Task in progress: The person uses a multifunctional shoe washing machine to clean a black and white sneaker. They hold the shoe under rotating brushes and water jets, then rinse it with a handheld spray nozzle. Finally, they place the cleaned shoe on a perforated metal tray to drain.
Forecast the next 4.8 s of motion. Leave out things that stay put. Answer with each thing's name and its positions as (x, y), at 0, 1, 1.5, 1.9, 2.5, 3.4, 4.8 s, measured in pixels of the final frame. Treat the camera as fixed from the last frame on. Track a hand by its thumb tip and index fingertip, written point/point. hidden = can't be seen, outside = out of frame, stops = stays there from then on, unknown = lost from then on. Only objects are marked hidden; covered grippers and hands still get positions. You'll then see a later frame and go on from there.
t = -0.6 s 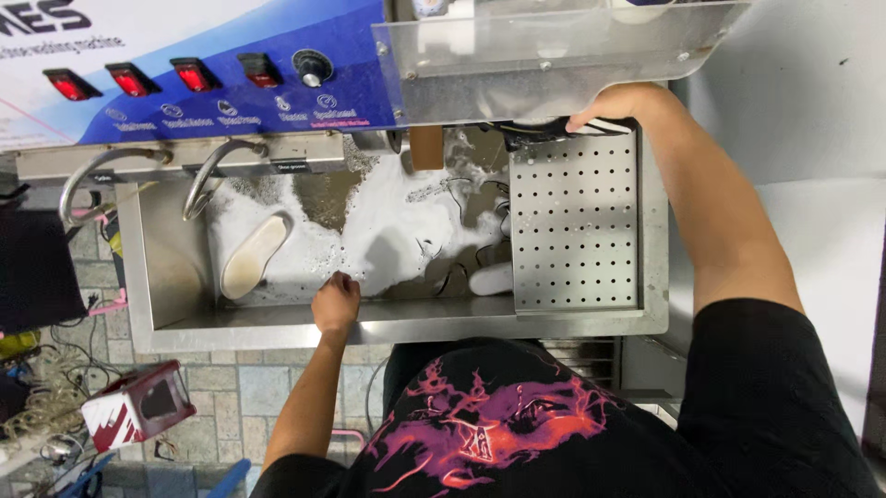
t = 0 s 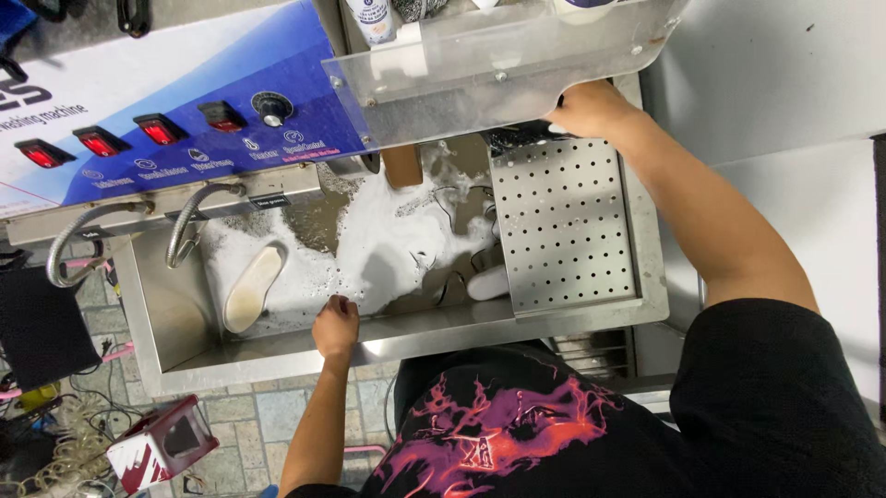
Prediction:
black and white sneaker: (533, 133) (511, 127) (522, 128) (528, 126) (531, 135) (534, 135) (538, 137)
right hand: (532, 113)/(546, 78) (524, 143)/(535, 74) (553, 150)/(552, 85) (562, 148)/(560, 86) (574, 155)/(569, 101) (536, 135)/(542, 89) (524, 120)/(531, 81)

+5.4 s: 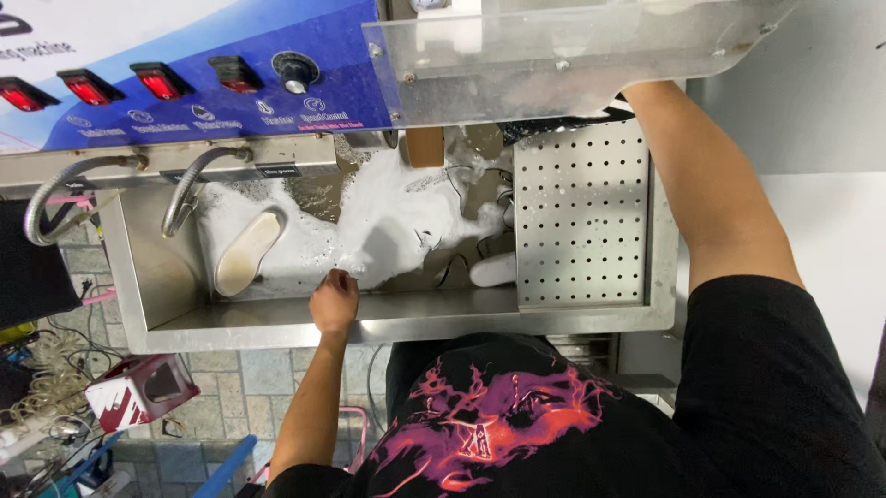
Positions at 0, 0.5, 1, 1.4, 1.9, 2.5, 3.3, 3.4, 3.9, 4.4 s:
black and white sneaker: (570, 119) (580, 109) (561, 108) (606, 111) (669, 187) (538, 237) (453, 317) (464, 278) (462, 232) (458, 222)
left hand: (348, 276)/(346, 278) (348, 271)/(346, 273) (348, 267)/(345, 268) (346, 263)/(343, 265) (348, 263)/(343, 258) (365, 262)/(361, 254) (377, 248)/(387, 236) (371, 247)/(382, 236) (326, 255)/(328, 242) (169, 198)/(160, 197)
right hand: (562, 71)/(576, 28) (571, 79)/(583, 39) (562, 119)/(575, 70) (611, 120)/(623, 62) (689, 196)/(674, 176) (565, 217)/(518, 194) (454, 323)/(474, 280) (449, 287)/(477, 246) (453, 269)/(463, 228) (466, 255)/(451, 219)

